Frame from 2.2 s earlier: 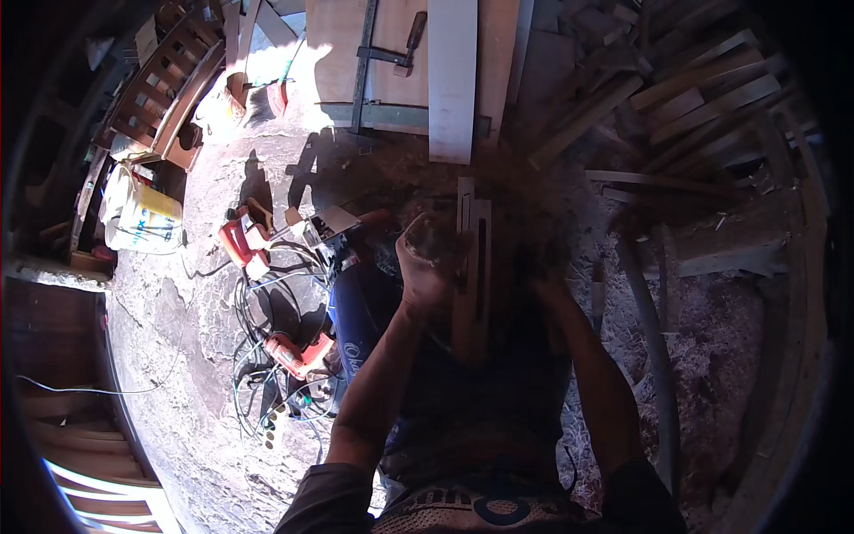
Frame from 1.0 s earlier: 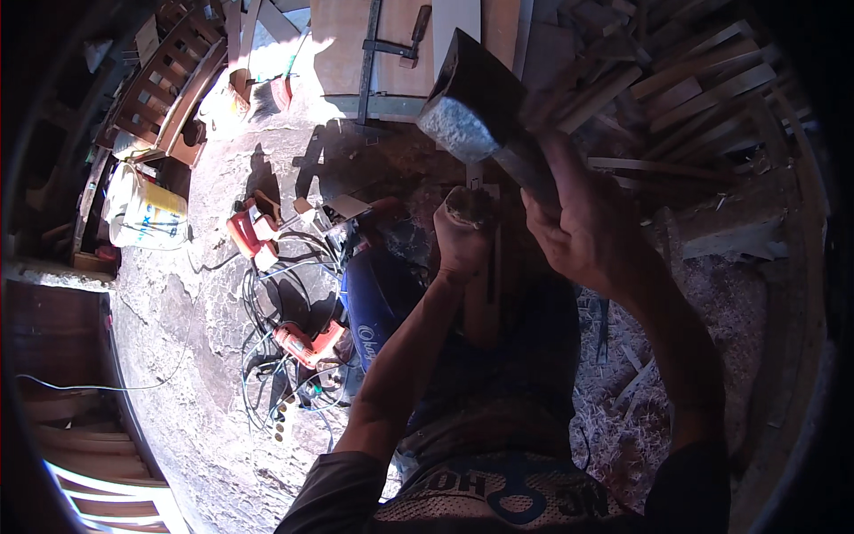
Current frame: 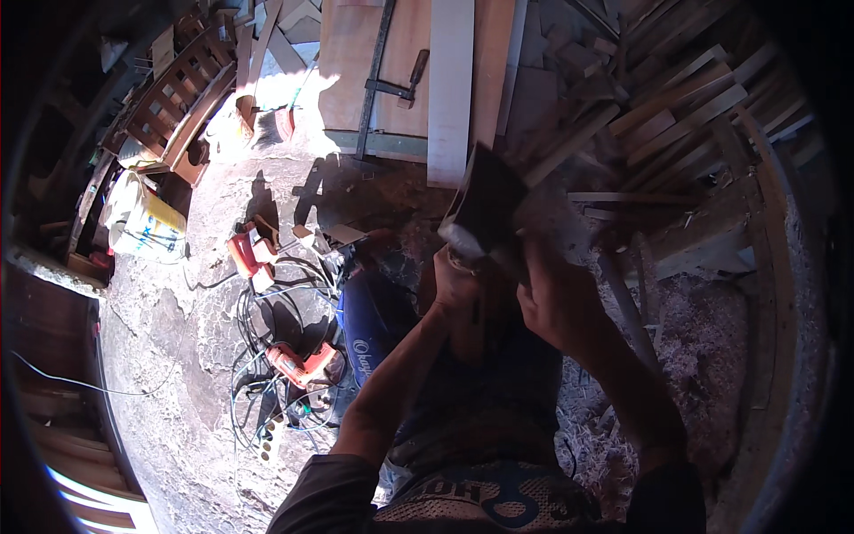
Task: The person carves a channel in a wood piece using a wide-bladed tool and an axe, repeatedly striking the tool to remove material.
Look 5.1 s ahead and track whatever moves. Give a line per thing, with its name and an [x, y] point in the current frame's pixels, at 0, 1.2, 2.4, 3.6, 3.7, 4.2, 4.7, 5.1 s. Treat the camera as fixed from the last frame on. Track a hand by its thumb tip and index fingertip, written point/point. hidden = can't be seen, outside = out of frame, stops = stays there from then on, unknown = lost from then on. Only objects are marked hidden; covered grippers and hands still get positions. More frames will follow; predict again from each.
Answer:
chisel with mushroomed wooden handle: [462, 262] [463, 308] [425, 199] [458, 267] [460, 272] [464, 286] [468, 257] [384, 162]
axe with wooden handle: [496, 227] [537, 294] [577, 315] [486, 263] [493, 268] [499, 287] [510, 311] [506, 325]
left hand: [492, 260]/[488, 246] [487, 315]/[481, 314] [460, 187]/[449, 191] [487, 275]/[483, 258] [485, 270]/[482, 257] [488, 277]/[486, 267] [495, 257]/[484, 252] [419, 148]/[415, 158]
right hand: [521, 282]/[527, 236] [523, 329]/[541, 295] [551, 346]/[564, 330] [513, 315]/[510, 273] [515, 303]/[515, 259] [524, 315]/[525, 275] [499, 328]/[504, 314] [496, 334]/[499, 324]

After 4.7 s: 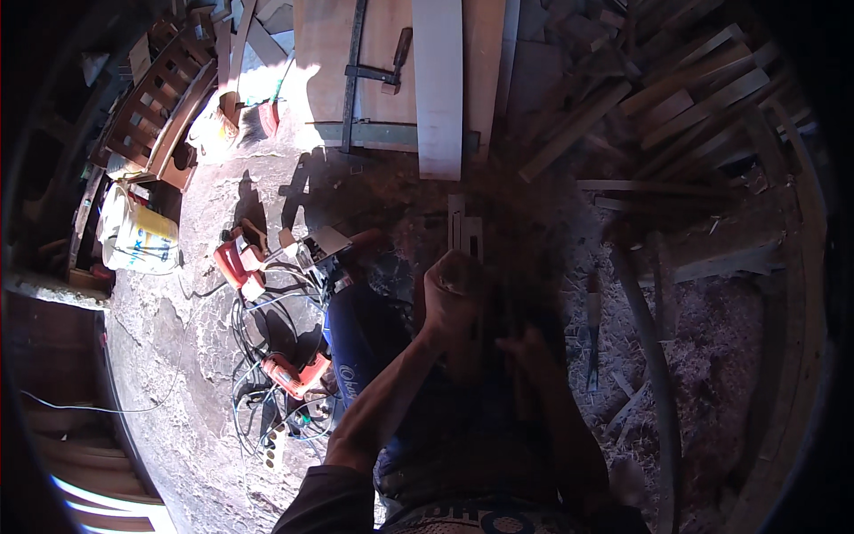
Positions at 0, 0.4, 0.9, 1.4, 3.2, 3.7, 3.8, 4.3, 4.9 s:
chisel with mushroomed wooden handle: [458, 275] [332, 186] [408, 191] [436, 230] [441, 258] [452, 256] stops
axe with wooden handle: [512, 320] [508, 333] [508, 335] [511, 335] [477, 255] [468, 255] [480, 260] stops
left hand: [491, 274]/[477, 268] [375, 161]/[374, 173] [446, 183]/[433, 184] [472, 223]/[463, 232] [491, 239]/[482, 215] stops
right hand: [499, 341]/[506, 321] [497, 344]/[501, 330] [497, 346]/[500, 335] [496, 341]/[502, 331] [519, 303]/[522, 241] [510, 285]/[510, 222] [513, 297]/[512, 242] [512, 297]/[509, 243] [512, 304]/[506, 251]

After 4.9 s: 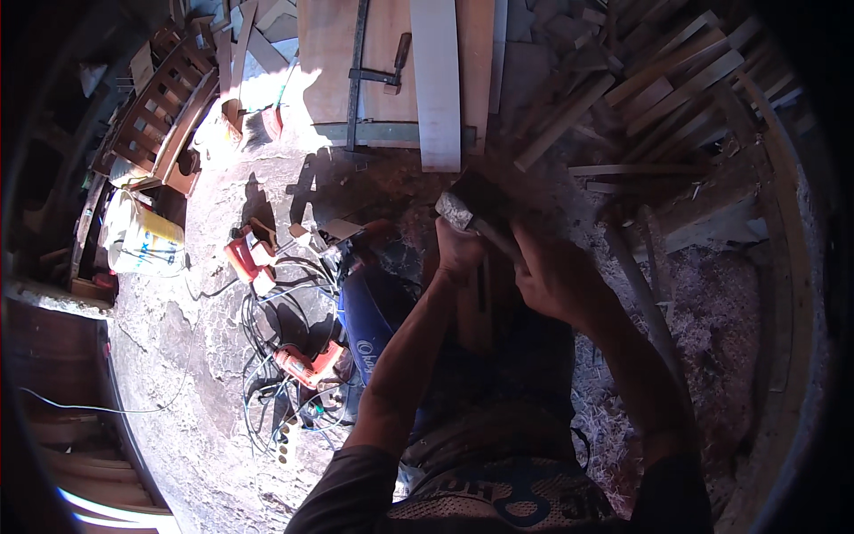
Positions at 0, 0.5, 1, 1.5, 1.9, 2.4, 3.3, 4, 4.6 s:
chisel with mushroomed wooden handle: [460, 231] [463, 232] [462, 235] [459, 231] [463, 208] [453, 197] [461, 207] [464, 206] [439, 233]
axe with wooden handle: [487, 224] [490, 224] [486, 225] [485, 223] [667, 48] [600, 17] [551, 281] [556, 319] [550, 311]
left hand: [497, 213]/[490, 196] [498, 213]/[493, 200] [497, 211]/[495, 199] [491, 211]/[489, 203] [488, 206]/[487, 203] [482, 197]/[480, 198] [480, 191]/[479, 191] [494, 214]/[487, 212] [473, 225]/[464, 233]
right hand: [520, 259]/[511, 212] [521, 263]/[514, 215] [520, 254]/[509, 208] [518, 248]/[514, 207] [557, 75]/[584, 5] [537, 58]/outside [542, 320]/[557, 276] [539, 352]/[553, 322] [533, 352]/[545, 320]

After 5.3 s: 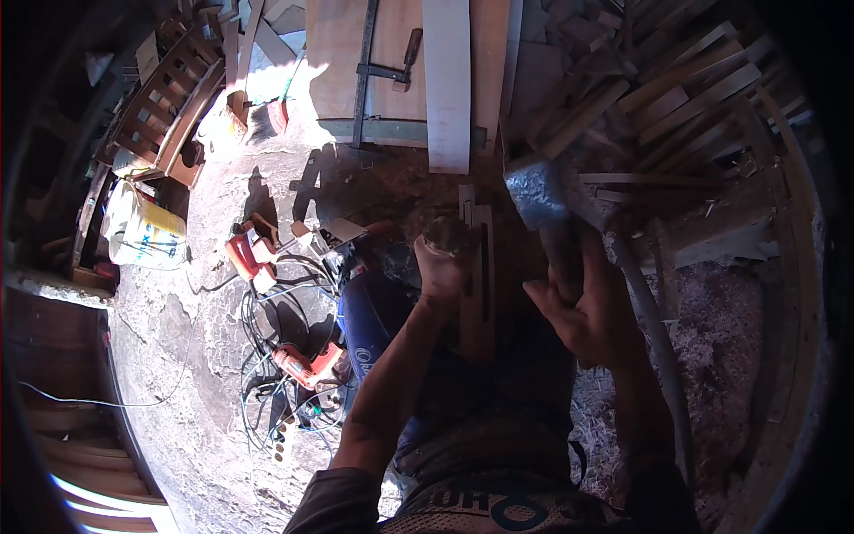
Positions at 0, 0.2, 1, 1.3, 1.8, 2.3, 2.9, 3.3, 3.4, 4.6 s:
chisel with mushroomed wooden handle: [444, 234] [450, 243] [474, 279] [471, 367] [450, 207] [426, 166] [459, 194] [471, 201] [468, 207] [450, 161]
axe with wooden handle: [554, 227] [484, 245] [527, 267] [553, 286] [561, 300] [529, 298] stops
left hand: [478, 231]/[474, 228] [494, 245]/[491, 234] [496, 283]/[494, 275] [499, 368]/[494, 363] [469, 217]/[467, 214] [453, 164]/[445, 160] [475, 207]/[470, 198] [487, 214]/[477, 205] [486, 218]/[475, 208] [484, 177]/[475, 165]
right hand: [533, 291]/[550, 221] [520, 283]/[518, 228] [526, 319]/[542, 264] [536, 320]/[553, 271] [541, 338]/[563, 296] [528, 325]/[541, 298] [523, 316]/[532, 296] stops

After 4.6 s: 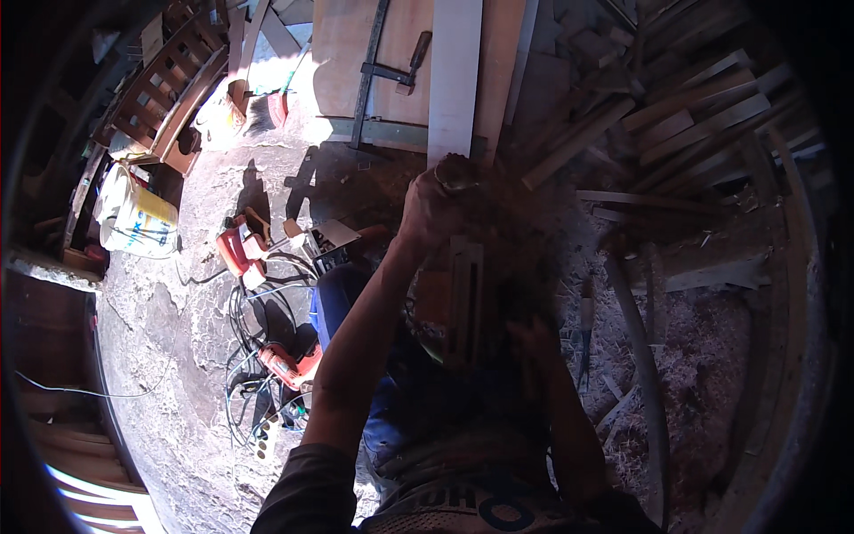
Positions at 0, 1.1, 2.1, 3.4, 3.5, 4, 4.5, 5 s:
chisel with mushroomed wooden handle: [454, 176] [458, 184] [471, 175] [453, 177] [465, 179] [472, 178] [468, 187] [461, 201]
axe with wooden handle: [523, 318] [514, 327] [515, 327] [516, 327] [515, 325] [518, 324] [528, 230] [494, 201]
left hand: [487, 196]/[479, 183] [491, 186]/[485, 187] [497, 184]/[492, 172] [483, 180]/[481, 180] [491, 182]/[489, 180] [497, 186]/[496, 181] [493, 193]/[493, 183] [495, 192]/[494, 174]
right hand: [510, 326]/[518, 317] [502, 335]/[505, 328] [506, 334]/[507, 329] [506, 336]/[508, 329] [504, 334]/[507, 328] [506, 331]/[511, 326] [525, 266]/[545, 216] [521, 243]/[516, 185]

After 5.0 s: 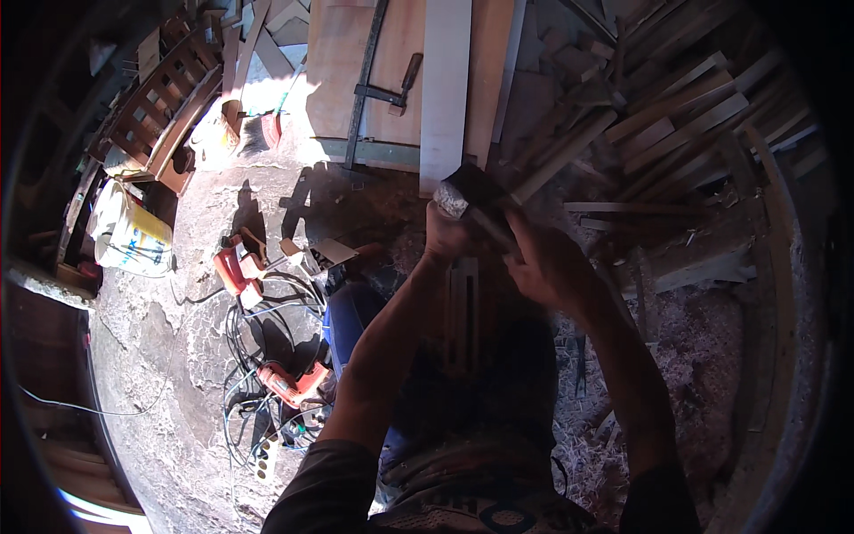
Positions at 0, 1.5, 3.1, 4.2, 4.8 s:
chisel with mushroomed wooden handle: [450, 216] [451, 202] [462, 241] [441, 183] [444, 194]
axe with wooden handle: [483, 214] [533, 262] [678, 232] [535, 310] [534, 320]
left hand: [482, 207]/[480, 190] [484, 205]/[481, 203] [496, 252]/[493, 232] [466, 190]/[460, 195] [477, 196]/[472, 199]
right hand: [510, 251]/[502, 198] [518, 311]/[533, 265] [607, 255]/[660, 212] [516, 345]/[529, 314] [517, 356]/[530, 326]

